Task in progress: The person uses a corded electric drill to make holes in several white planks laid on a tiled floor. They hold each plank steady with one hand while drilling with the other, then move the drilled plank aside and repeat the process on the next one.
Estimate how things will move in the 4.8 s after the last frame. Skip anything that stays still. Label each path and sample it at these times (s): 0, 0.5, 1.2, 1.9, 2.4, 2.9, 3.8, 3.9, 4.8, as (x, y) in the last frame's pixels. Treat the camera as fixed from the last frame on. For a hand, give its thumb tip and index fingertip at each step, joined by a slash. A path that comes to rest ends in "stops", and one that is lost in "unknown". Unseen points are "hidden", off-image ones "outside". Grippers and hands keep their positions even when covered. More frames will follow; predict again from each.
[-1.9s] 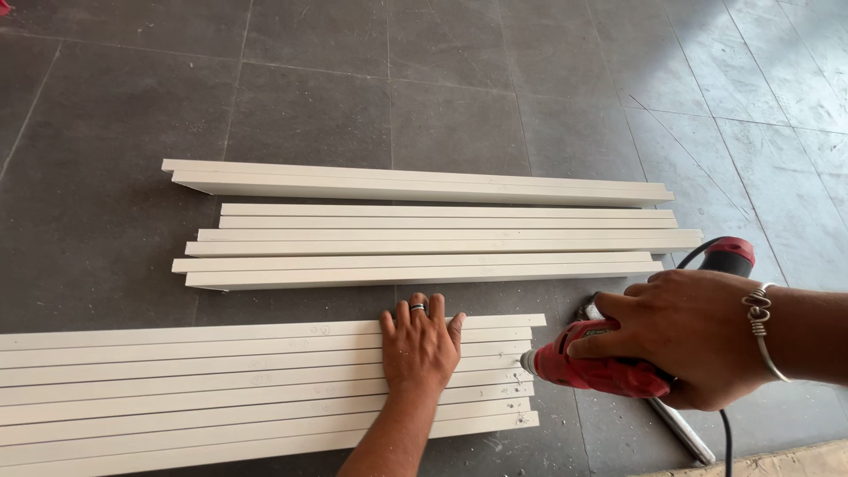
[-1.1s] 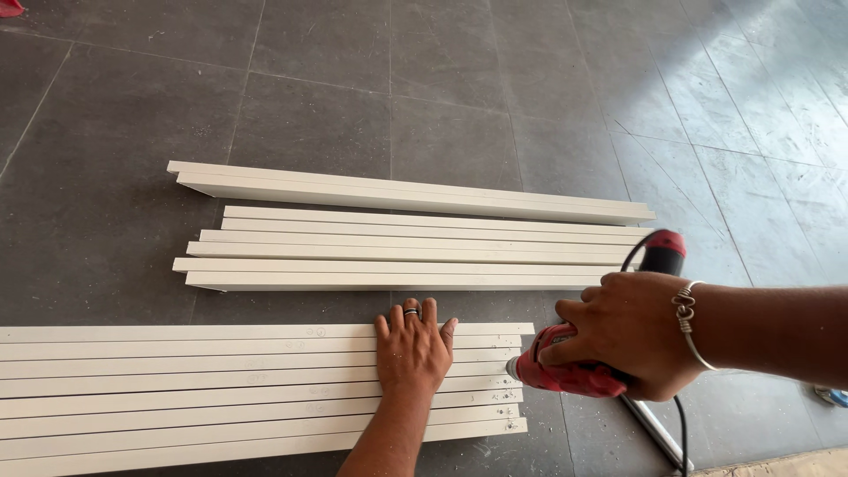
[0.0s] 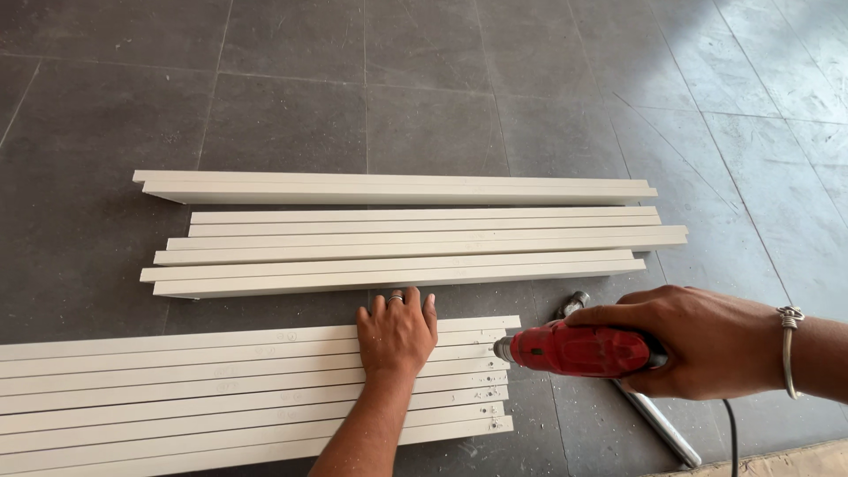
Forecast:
red corded electric drill: (583, 351) (580, 351) (569, 350) (564, 338) (567, 340) (567, 340) (564, 337) (562, 342) (596, 314)
left hand: (431, 298)/(410, 312) (430, 296)/(409, 310) (441, 301)/(418, 309) (438, 298)/(416, 300) (436, 296)/(415, 299) (437, 296)/(414, 295) (438, 296)/(416, 294) (438, 296)/(416, 294) (428, 298)/(408, 298)
right hand: (623, 384)/(562, 323) (625, 384)/(560, 322) (629, 384)/(552, 346) (605, 362)/(555, 341) (616, 365)/(554, 344) (623, 360)/(559, 336) (617, 355)/(556, 342) (630, 355)/(552, 347) (645, 346)/(567, 289)

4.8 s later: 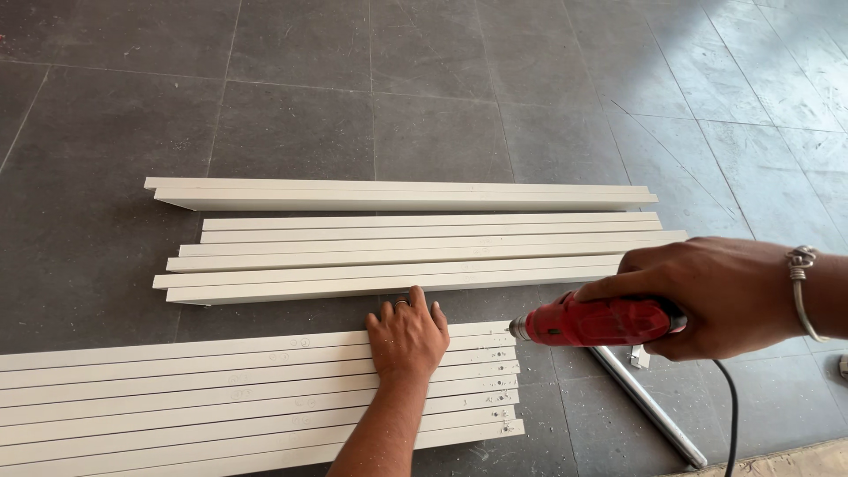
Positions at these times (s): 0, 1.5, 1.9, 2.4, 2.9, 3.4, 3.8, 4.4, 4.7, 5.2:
red corded electric drill: (599, 322) (583, 336) (582, 334) (575, 333) (576, 334) (572, 335) (566, 335) (589, 300) (596, 310) (594, 319)
left hand: (434, 308)/(414, 308) (433, 312)/(416, 304) (436, 320)/(418, 307) (435, 321)/(419, 306) (435, 321)/(418, 306) (433, 322)/(416, 308) (429, 321)/(413, 303) (424, 322)/(412, 308) stops
right hand: (646, 352)/(571, 299) (614, 372)/(557, 313) (637, 362)/(559, 325) (639, 358)/(553, 330) (626, 360)/(567, 330) (618, 357)/(563, 336) (615, 350)/(549, 339) (651, 322)/(562, 283) (637, 340)/(577, 288) (636, 351)/(577, 296)

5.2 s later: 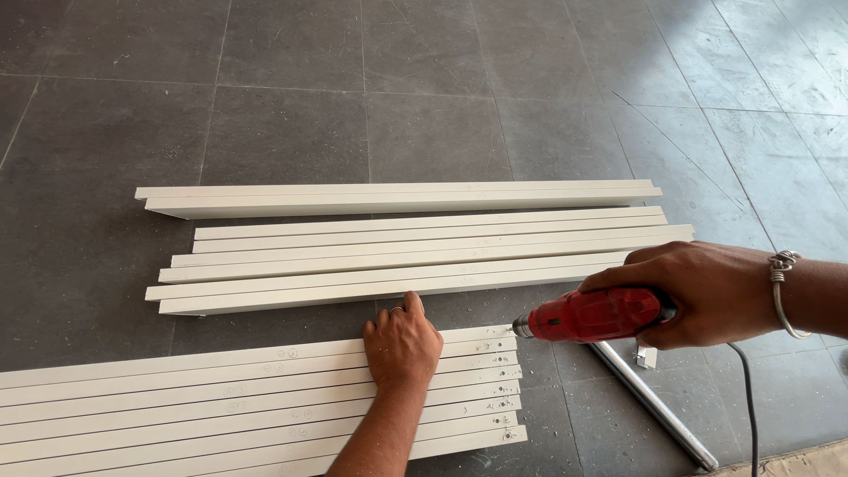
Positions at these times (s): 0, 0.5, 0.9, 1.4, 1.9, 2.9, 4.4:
red corded electric drill: (596, 315) (588, 326) (569, 314) (557, 318) (626, 297) (628, 406) outside
pair of white planks: (276, 462) (276, 462) (276, 462) (276, 462) (276, 462) (276, 462) (263, 285)
left hand: (418, 321)/(409, 307) (420, 324)/(412, 311) (425, 326)/(418, 314) (423, 322)/(417, 307) (413, 317)/(406, 301) (308, 388)/(281, 353) (285, 346)/(265, 273)
right hand: (640, 349)/(578, 292) (656, 357)/(577, 313) (651, 341)/(569, 313) (633, 329)/(557, 318) (690, 328)/(588, 283) (645, 405)/(620, 377) (572, 303)/(542, 291)

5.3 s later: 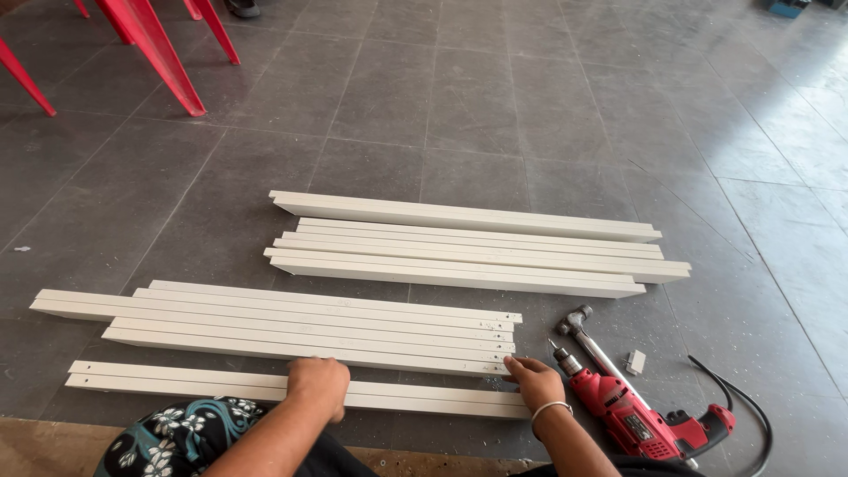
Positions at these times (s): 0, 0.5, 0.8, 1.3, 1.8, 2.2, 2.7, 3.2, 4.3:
pair of white planks: (289, 388) (307, 399) stops
pair of white planks: (311, 344) (314, 340) (224, 282) (366, 333) (302, 368) (312, 370) stops
pair of long white planks: (272, 322) (272, 322) (272, 322) (272, 322) (272, 322) (272, 322) (246, 316) (189, 166) (316, 335)
left hand: (325, 414)/(322, 396) (276, 310)/(277, 326) (220, 272)/(181, 266) (369, 348)/(402, 307) (330, 382)/(344, 368) (324, 330)/(314, 322) (260, 300)/(260, 311) (237, 199)/(229, 163) (285, 340)/(320, 321)
right hand: (509, 359)/(511, 364) (522, 349)/(521, 348) (496, 354)/(498, 342) (649, 321)/(594, 310) (513, 382)/(519, 377) (508, 351)/(512, 352) (509, 342)/(506, 340) (547, 320)/(545, 310) (576, 355)/(580, 366)

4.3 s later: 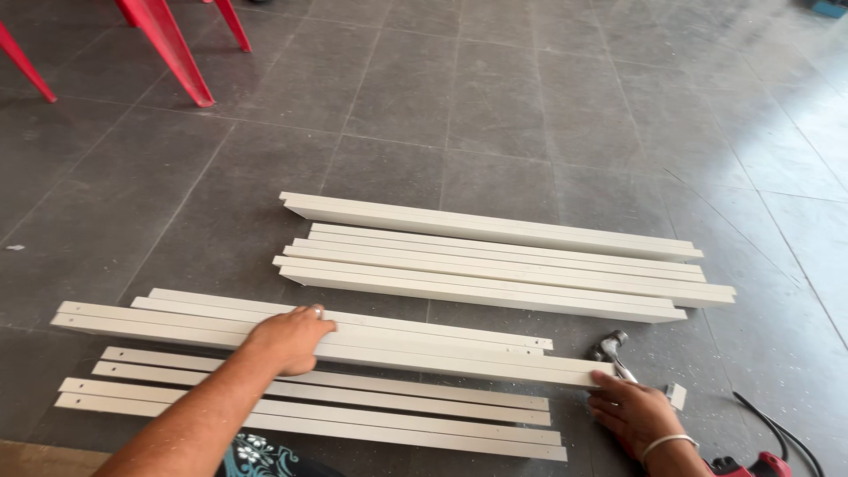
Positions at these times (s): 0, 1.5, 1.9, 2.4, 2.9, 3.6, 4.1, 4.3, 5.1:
red corded electric drill: (739, 469) (739, 469) (739, 469) (739, 469) (739, 469) (754, 402) (691, 402) (656, 421) (535, 345)
pair of white planks: (347, 325) (191, 167) (406, 268) (335, 316) stops
left hand: (295, 347)/(331, 327) (208, 167)/(169, 101) (412, 289)/(449, 243) (377, 337)/(398, 312) (415, 412)/(421, 321) (466, 448)/(492, 386) (474, 443)/(502, 382) (477, 441)/(504, 381) (478, 440)/(512, 387)
right hand: (600, 372)/(602, 383) (500, 342)/(508, 291) (633, 299)/(751, 252) (560, 381)/(558, 358) outside outside/(673, 396) outside/(679, 433) outside/(672, 446) outside/(624, 438)

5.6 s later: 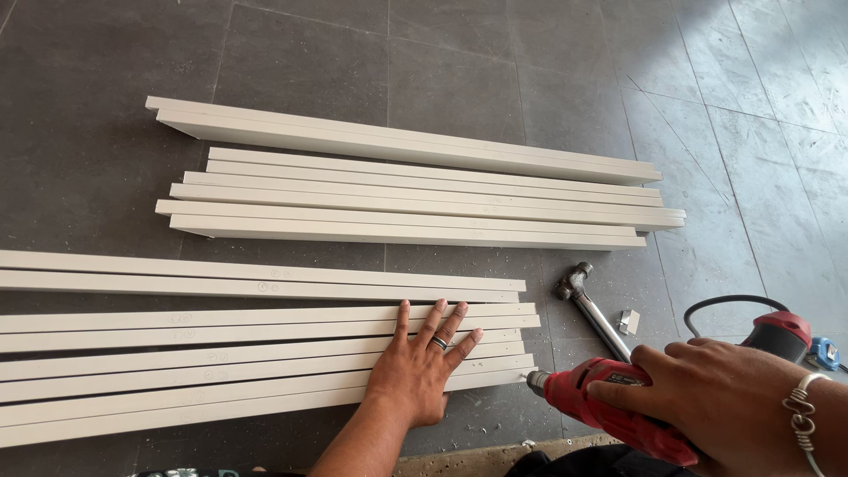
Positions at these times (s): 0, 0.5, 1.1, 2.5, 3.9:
red corded electric drill: (612, 403) (604, 412) (635, 446) (604, 384) hidden
right hand: (673, 463)/(594, 386) (694, 449)/(604, 389) (679, 420)/(579, 380) (677, 422)/(600, 370) (652, 389)/(563, 359)

